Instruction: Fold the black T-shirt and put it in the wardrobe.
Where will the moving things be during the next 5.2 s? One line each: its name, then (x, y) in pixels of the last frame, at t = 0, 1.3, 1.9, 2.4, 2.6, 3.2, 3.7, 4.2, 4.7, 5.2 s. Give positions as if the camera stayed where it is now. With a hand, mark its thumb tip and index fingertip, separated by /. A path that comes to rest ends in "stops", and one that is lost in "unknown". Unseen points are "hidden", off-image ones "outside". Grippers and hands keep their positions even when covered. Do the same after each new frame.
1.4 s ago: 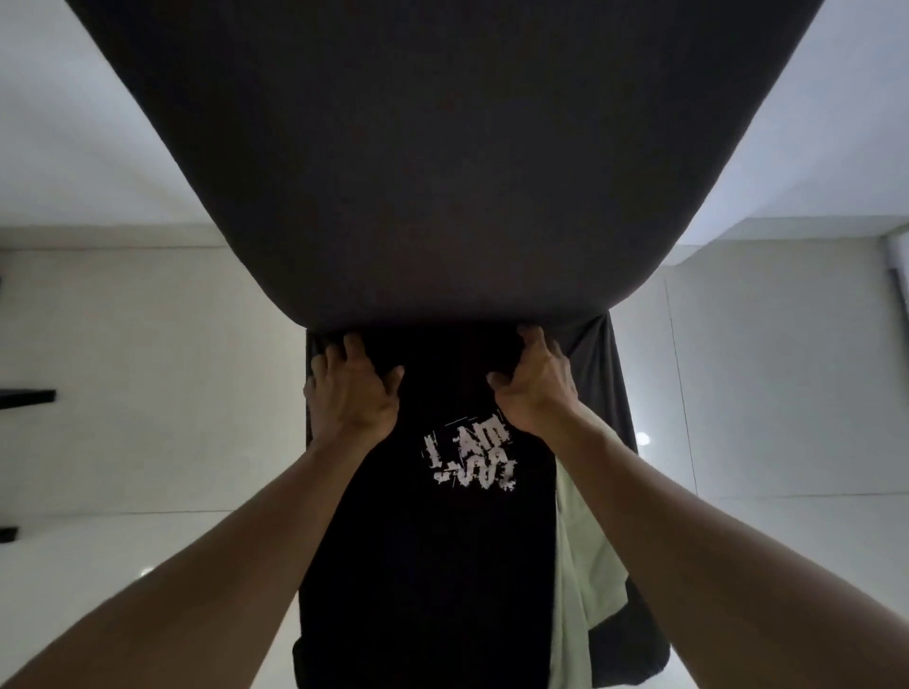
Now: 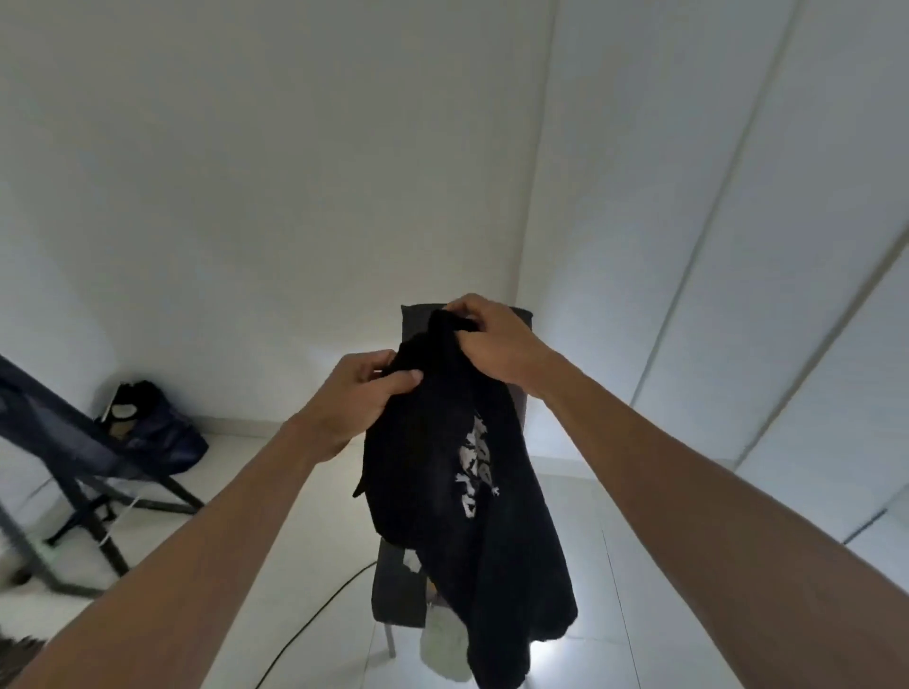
black T-shirt with cat print: (469, 490) (380, 475) (384, 443) (377, 421) (368, 430) (335, 442) (324, 500) (366, 607) outside (424, 631)
left hand: (417, 377)/(427, 378) (299, 318)/(312, 314) (403, 360)/(382, 344) (297, 296)/(298, 302) (288, 267)/(292, 281) (237, 315)/(213, 316) (199, 391)/(199, 394) (170, 475)/(184, 462) (196, 672)/(204, 667) (314, 524)/(320, 530)
right hand: (451, 338)/(438, 324) (341, 363)/(368, 359) (365, 223)/(374, 218) (480, 297)/(497, 272) (487, 315)/(511, 309) (475, 327)/(519, 337) (474, 400)/(503, 422) (588, 493)/(590, 497) (622, 682)/(583, 653) (565, 528)/(563, 527)

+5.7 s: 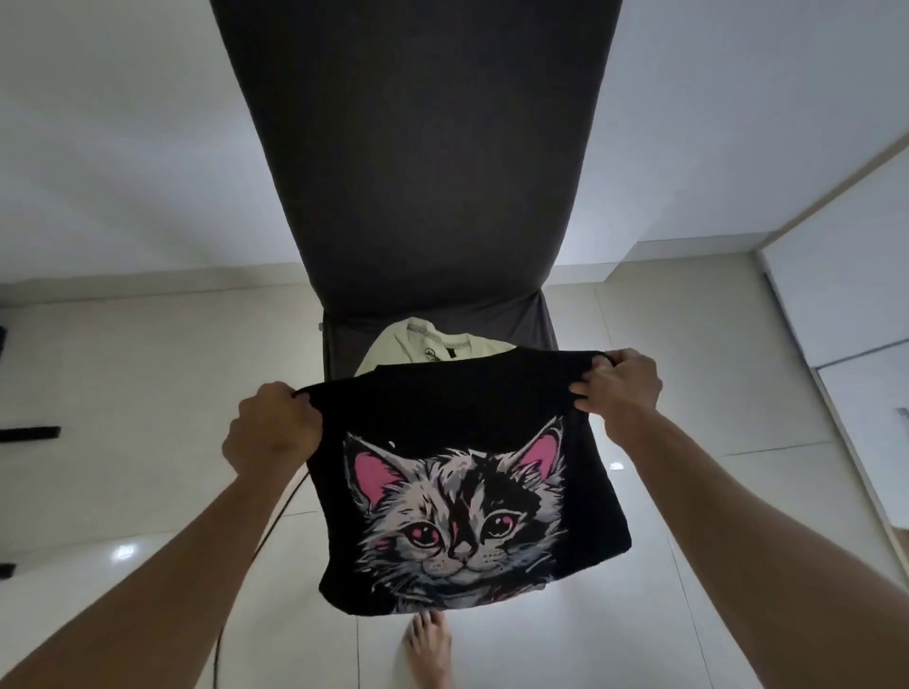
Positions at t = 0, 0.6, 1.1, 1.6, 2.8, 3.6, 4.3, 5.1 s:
black T-shirt with cat print: (457, 490) (454, 456) (452, 458) (447, 472) (415, 485) (451, 495) (485, 438) (464, 431)
left hand: (295, 398)/(293, 416) (328, 356)/(316, 352) (422, 440)/(423, 401) (402, 513)/(439, 473) (313, 564)/(323, 556) (418, 406)/(434, 416) (516, 382)/(534, 347) (410, 348)/(412, 333)
right hand: (600, 366)/(593, 363) (549, 329)/(548, 330) (471, 449)/(494, 418) (436, 529)/(476, 503) (320, 634)/(327, 626) (401, 624)/(416, 632) (498, 474)/(527, 483) (487, 437)/(501, 438)

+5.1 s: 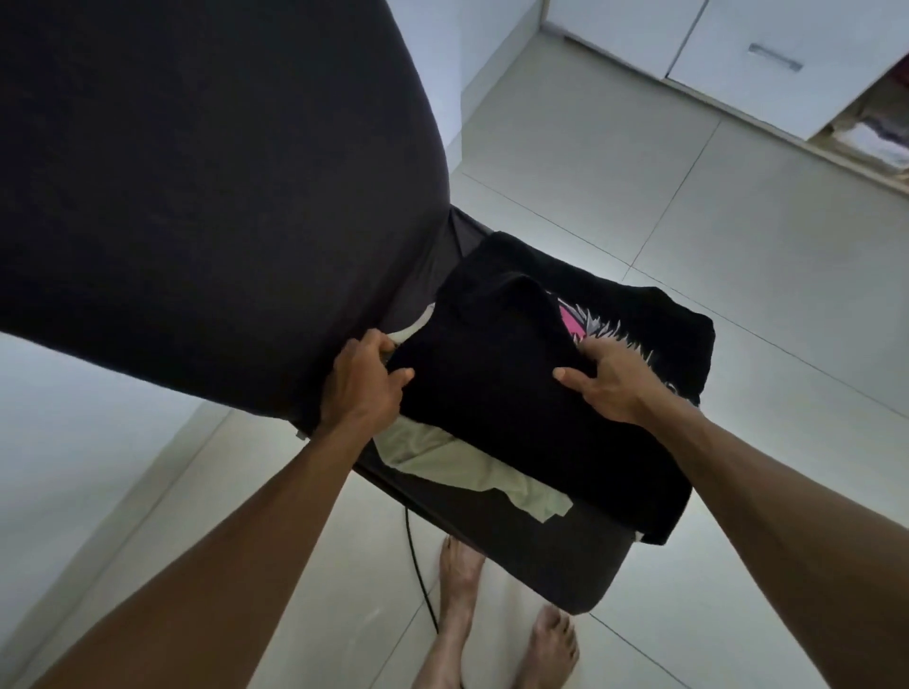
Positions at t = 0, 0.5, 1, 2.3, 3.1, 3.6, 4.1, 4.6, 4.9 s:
black T-shirt with cat print: (533, 384) (540, 384) (541, 387) (561, 379) (568, 398) (585, 387) (548, 377) (543, 374) (539, 376)
left hand: (410, 369)/(395, 354) (406, 388)/(391, 384) (374, 406)/(382, 402) (514, 302)/(512, 294) (612, 399)/(609, 381) (601, 370)/(581, 367) (510, 302)/(502, 282) (501, 315)/(484, 308) (498, 303)/(479, 262)
right hand: (556, 368)/(562, 356) (558, 374)/(557, 358) (560, 372)/(573, 379) (624, 393)/(639, 407) (714, 462)/(716, 468) (623, 404)/(626, 386) (542, 322)/(561, 325) (573, 285)/(574, 294) (568, 329)/(585, 307)

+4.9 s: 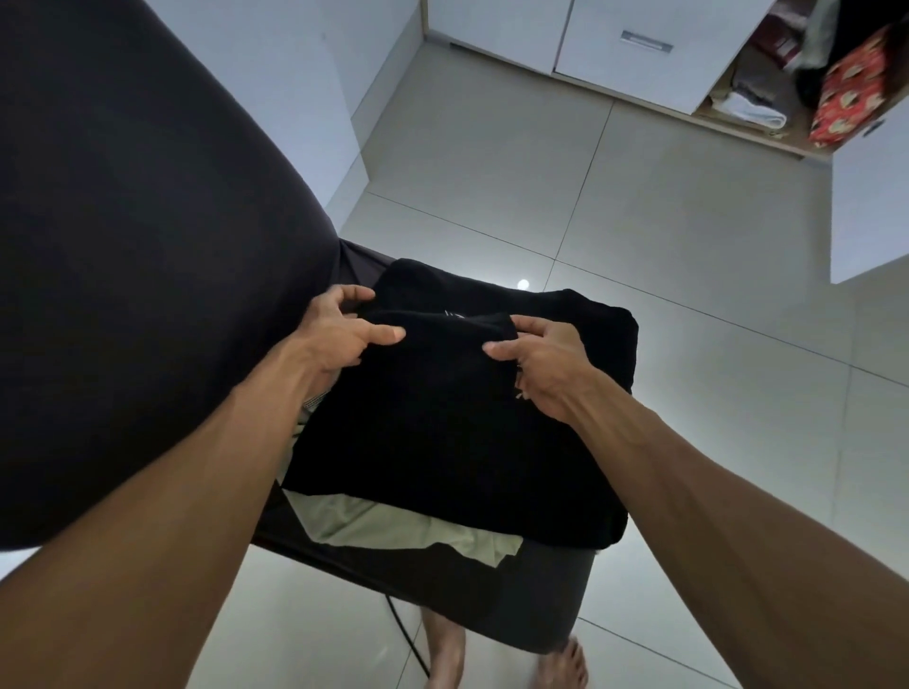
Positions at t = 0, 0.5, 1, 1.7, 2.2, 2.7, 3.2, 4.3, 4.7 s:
black T-shirt with cat print: (462, 412) (462, 426) (479, 414) (478, 412) (505, 427) (504, 425) (502, 421) (484, 414) (499, 418)
left hand: (403, 343)/(378, 300) (369, 351)/(366, 294) (339, 435)/(330, 424) (468, 404)/(468, 374) (547, 423)/(531, 427) (555, 411)/(539, 420) (562, 419)/(547, 429) (562, 336)/(548, 287) (606, 294)/(589, 289)
right hand: (481, 357)/(498, 328) (485, 383)/(479, 316) (473, 453)/(492, 420) (558, 426)/(558, 414) (617, 483)/(629, 476) (645, 465)/(640, 461) (647, 472)/(639, 466) (587, 323)/(603, 298) (610, 298)/(620, 300)

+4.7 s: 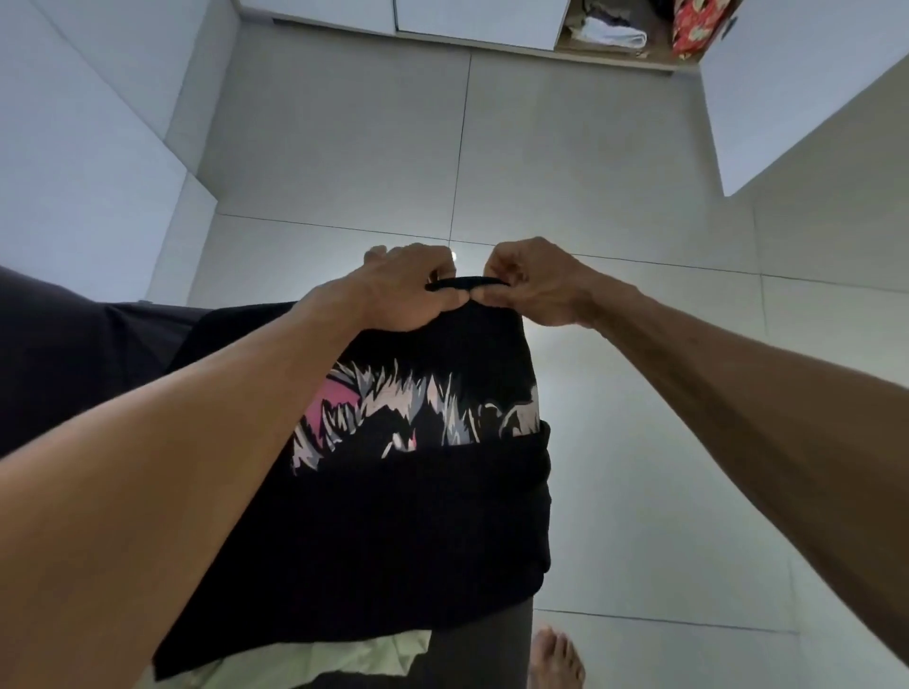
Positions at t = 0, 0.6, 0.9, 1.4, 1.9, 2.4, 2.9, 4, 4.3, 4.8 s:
black T-shirt with cat print: (376, 476) (385, 513) (372, 520) (380, 524) (316, 541) (334, 537) (330, 526) (325, 516) stops
left hand: (468, 289)/(448, 286) (283, 399)/(295, 387) (280, 527)/(288, 511) (279, 588)/(288, 536) (309, 648)/(255, 622) (141, 430)/(188, 389) (169, 410)/(174, 389) (126, 417)/(169, 384) (155, 397)/(156, 363) (426, 447)/(410, 419)
right hand: (475, 291)/(489, 289) (608, 390)/(604, 385) (594, 468)/(575, 444) (546, 528)/(538, 486) (349, 586)/(343, 518) (334, 416)/(340, 388) (335, 415)/(347, 396) (371, 385)/(394, 396) (396, 400)/(403, 396) (543, 499)/(550, 439)

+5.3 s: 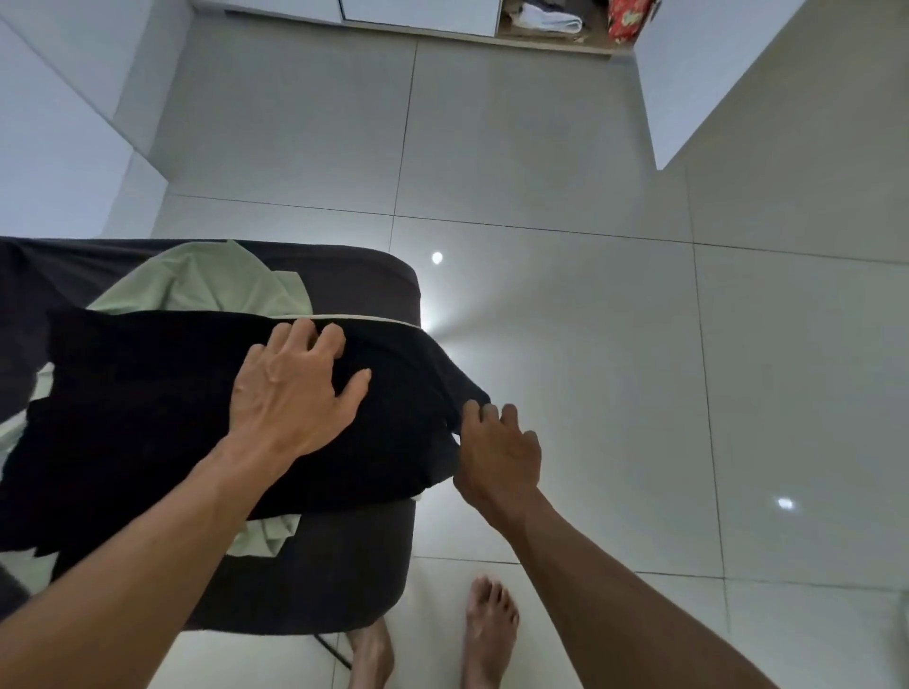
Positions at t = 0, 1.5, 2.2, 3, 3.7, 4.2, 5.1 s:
black T-shirt with cat print: (234, 419) (233, 418) (131, 437) (181, 416) (203, 414) (228, 410) (175, 451)
left hand: (365, 371)/(333, 356) (248, 478)/(238, 417) (43, 462)/(24, 448) (56, 382)/(13, 340) (67, 401)/(70, 403) (46, 510)/(27, 513) (39, 506)/(53, 505)
right hand: (462, 450)/(468, 412) (281, 475)/(265, 423) (105, 429)/(129, 416) (221, 353)/(246, 354) (223, 384)/(234, 358) (111, 447)/(98, 441) (123, 419)/(118, 411)

